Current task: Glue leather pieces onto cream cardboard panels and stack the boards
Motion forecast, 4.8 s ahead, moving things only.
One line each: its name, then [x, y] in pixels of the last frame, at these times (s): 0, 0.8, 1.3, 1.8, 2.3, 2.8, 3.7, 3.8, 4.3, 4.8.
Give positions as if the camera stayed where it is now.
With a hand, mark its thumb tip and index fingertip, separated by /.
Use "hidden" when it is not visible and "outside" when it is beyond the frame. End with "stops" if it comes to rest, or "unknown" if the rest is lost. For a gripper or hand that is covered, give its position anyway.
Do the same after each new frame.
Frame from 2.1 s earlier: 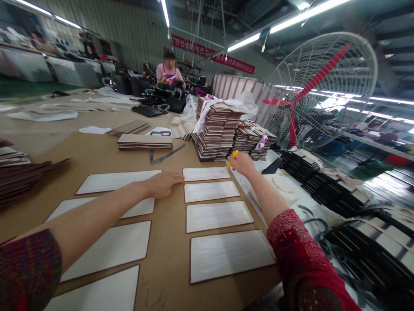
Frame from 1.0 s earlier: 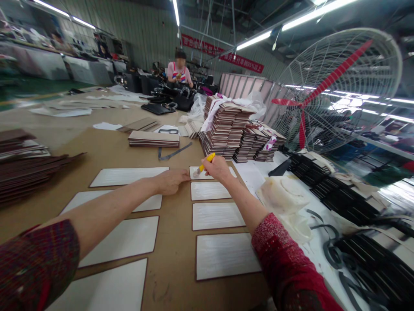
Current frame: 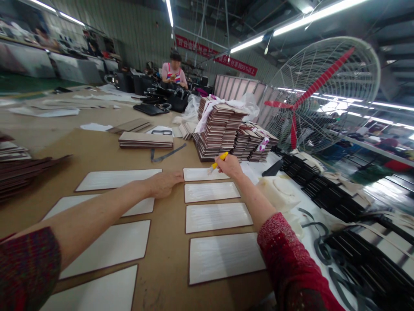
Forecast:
yellow-handled glue brush: [218, 162] [229, 160] [227, 161] [181, 169] [91, 215] [39, 241] [128, 224] [138, 222] [104, 223] [72, 235]
left hand: [169, 186]/[186, 183] [169, 186]/[186, 183] [168, 183]/[186, 181] outside outside outside unknown
right hand: [216, 158]/[217, 163] [224, 157]/[227, 163] [226, 158]/[227, 165] [181, 163]/[176, 163] [87, 207]/[90, 210] [26, 239]/[28, 245] [119, 222]/[123, 228] [130, 220]/[134, 227] [91, 220]/[97, 226] [54, 234]/[63, 243]

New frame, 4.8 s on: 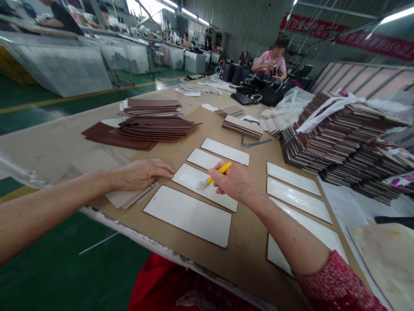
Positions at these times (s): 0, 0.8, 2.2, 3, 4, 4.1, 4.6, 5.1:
yellow-handled glue brush: [215, 175] [238, 179] [220, 179] [235, 186] [181, 193] [184, 195] [227, 215] [243, 219]
left hand: [157, 175]/[175, 179] [156, 174]/[173, 179] [157, 172]/[173, 177] [146, 187]/[161, 187] [141, 228]/[159, 218] [141, 229]/[159, 219] stops
right hand: [209, 170]/[211, 177] [234, 175]/[236, 180] [218, 176]/[218, 181] [228, 179]/[228, 186] [177, 189]/[178, 194] [179, 190]/[180, 197] [221, 209]/[223, 218] [235, 213]/[235, 221]

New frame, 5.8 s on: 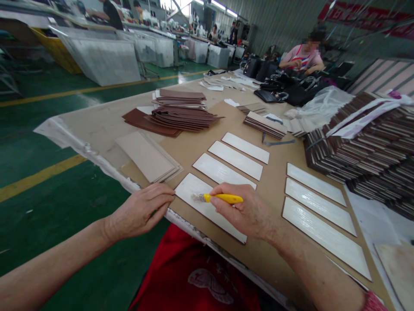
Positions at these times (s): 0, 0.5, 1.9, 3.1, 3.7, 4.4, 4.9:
yellow-handled glue brush: [217, 199] [211, 195] [272, 217] [287, 237] [231, 219] [224, 183] [217, 175]
right hand: [212, 198]/[208, 200] [209, 193]/[206, 199] [272, 212]/[264, 209] [283, 245]/[269, 238] [226, 227]/[221, 226] [218, 176]/[217, 185] [212, 171]/[210, 179]

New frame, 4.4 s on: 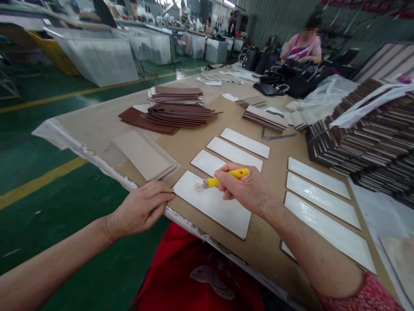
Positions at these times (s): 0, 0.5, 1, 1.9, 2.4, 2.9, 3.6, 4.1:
yellow-handled glue brush: [221, 179] [214, 171] [208, 170] [284, 207] [226, 184] [230, 183] [206, 177] [203, 177]
right hand: [214, 172]/[214, 181] [208, 167]/[207, 175] [202, 164]/[202, 172] [272, 202]/[271, 214] [218, 180]/[221, 191] [225, 180]/[226, 189] [198, 173]/[203, 185] [199, 174]/[201, 182]

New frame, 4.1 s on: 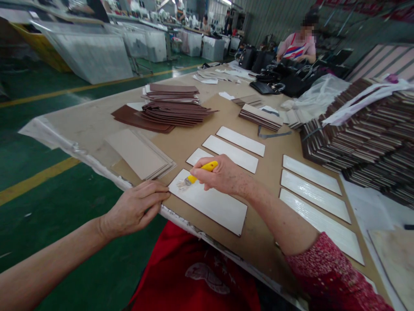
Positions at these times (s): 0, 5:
cream cardboard panel: [136, 153] [142, 160]
left hand: [158, 202]/[172, 197] [131, 163]/[154, 155]

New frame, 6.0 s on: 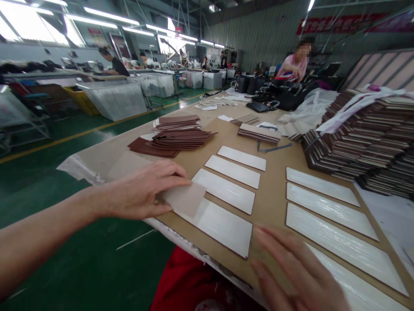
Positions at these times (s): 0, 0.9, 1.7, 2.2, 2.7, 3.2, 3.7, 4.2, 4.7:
cream cardboard panel: [181, 197] [269, 200] [242, 227] [223, 229] [220, 227] [219, 227] [219, 228] [217, 226] [216, 225]
left hand: [172, 206]/[192, 188] [182, 217]/[195, 193] [183, 222]/[192, 196] [180, 220]/[186, 198] [181, 219]/[187, 201] [182, 219]/[187, 201] [182, 218]/[191, 205] [184, 220]/[191, 212] [184, 221]/[190, 212]
right hand: [253, 266]/[245, 237] [299, 252]/[302, 226] [286, 269]/[279, 239] [261, 257]/[255, 232] [256, 255]/[250, 232] [254, 256]/[248, 233] [254, 256]/[247, 234] [254, 260]/[246, 237] [252, 264]/[246, 238]

